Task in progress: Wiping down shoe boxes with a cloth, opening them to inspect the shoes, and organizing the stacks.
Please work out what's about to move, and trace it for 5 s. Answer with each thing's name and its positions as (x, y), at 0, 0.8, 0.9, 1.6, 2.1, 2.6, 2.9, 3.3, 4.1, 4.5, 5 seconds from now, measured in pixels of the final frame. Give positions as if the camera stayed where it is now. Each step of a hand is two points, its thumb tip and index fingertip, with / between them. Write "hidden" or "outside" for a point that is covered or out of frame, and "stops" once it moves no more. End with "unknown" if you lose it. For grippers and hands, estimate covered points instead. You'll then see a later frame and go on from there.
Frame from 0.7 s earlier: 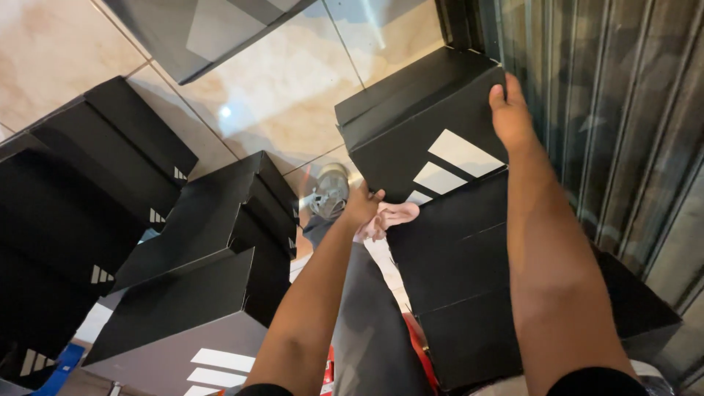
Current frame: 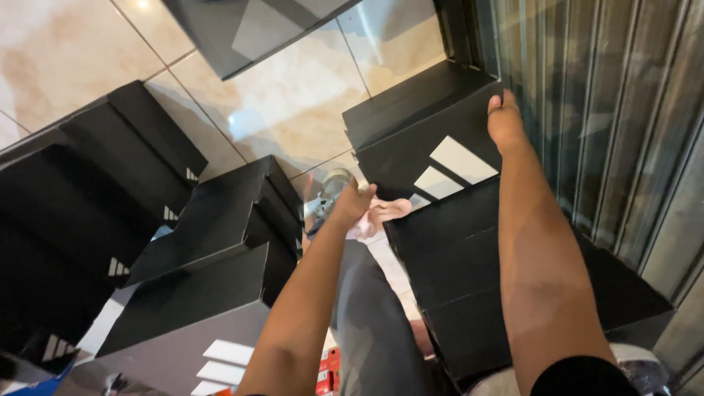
black Adidas shoe box: (192, 328) (192, 328) (192, 328) (200, 340) (206, 337) (201, 345) (186, 354) (195, 353) (206, 322) (201, 331) (176, 349)
pink cloth: (377, 215) outside outside (207, 296) (101, 364) (167, 365) (234, 301) (239, 350) (305, 339) (307, 339) outside
left hand: (374, 184)/(355, 179) outside/(190, 365) outside (119, 374)/(103, 349) (116, 369)/(110, 344) (105, 386)/(97, 355) (95, 390)/(87, 358) (97, 386)/(95, 356) (119, 363)/(112, 340) (109, 371)/(99, 347) outside/(65, 375)
right hand: (497, 94)/(501, 88) outside/(212, 381) outside (199, 316)/(200, 285) (100, 380)/(78, 353) outside/(150, 376) (214, 327)/(213, 310) (234, 360)/(209, 350) (295, 327)/(292, 327) (311, 341)/(314, 345) outside

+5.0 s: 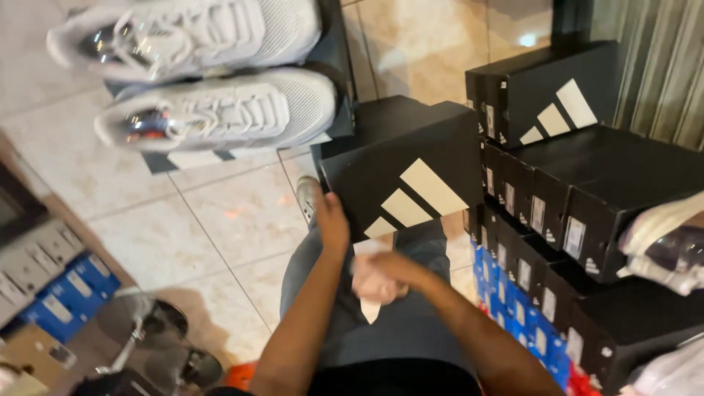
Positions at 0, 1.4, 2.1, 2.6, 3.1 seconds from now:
black Adidas shoe box: (404, 176) (422, 186) (402, 165) (403, 163) (406, 168)
pink cloth: (375, 282) (332, 231) (402, 126) (442, 119) (474, 136)
left hand: (334, 197)/(317, 182) (346, 224)/(347, 219) (416, 129)/(384, 115) (437, 134)/(445, 115) (468, 150)/(477, 139)
right hand: (373, 262)/(363, 268) (531, 156)/(518, 133) (473, 138)/(470, 126) (480, 144)/(479, 129) (481, 149)/(481, 139)

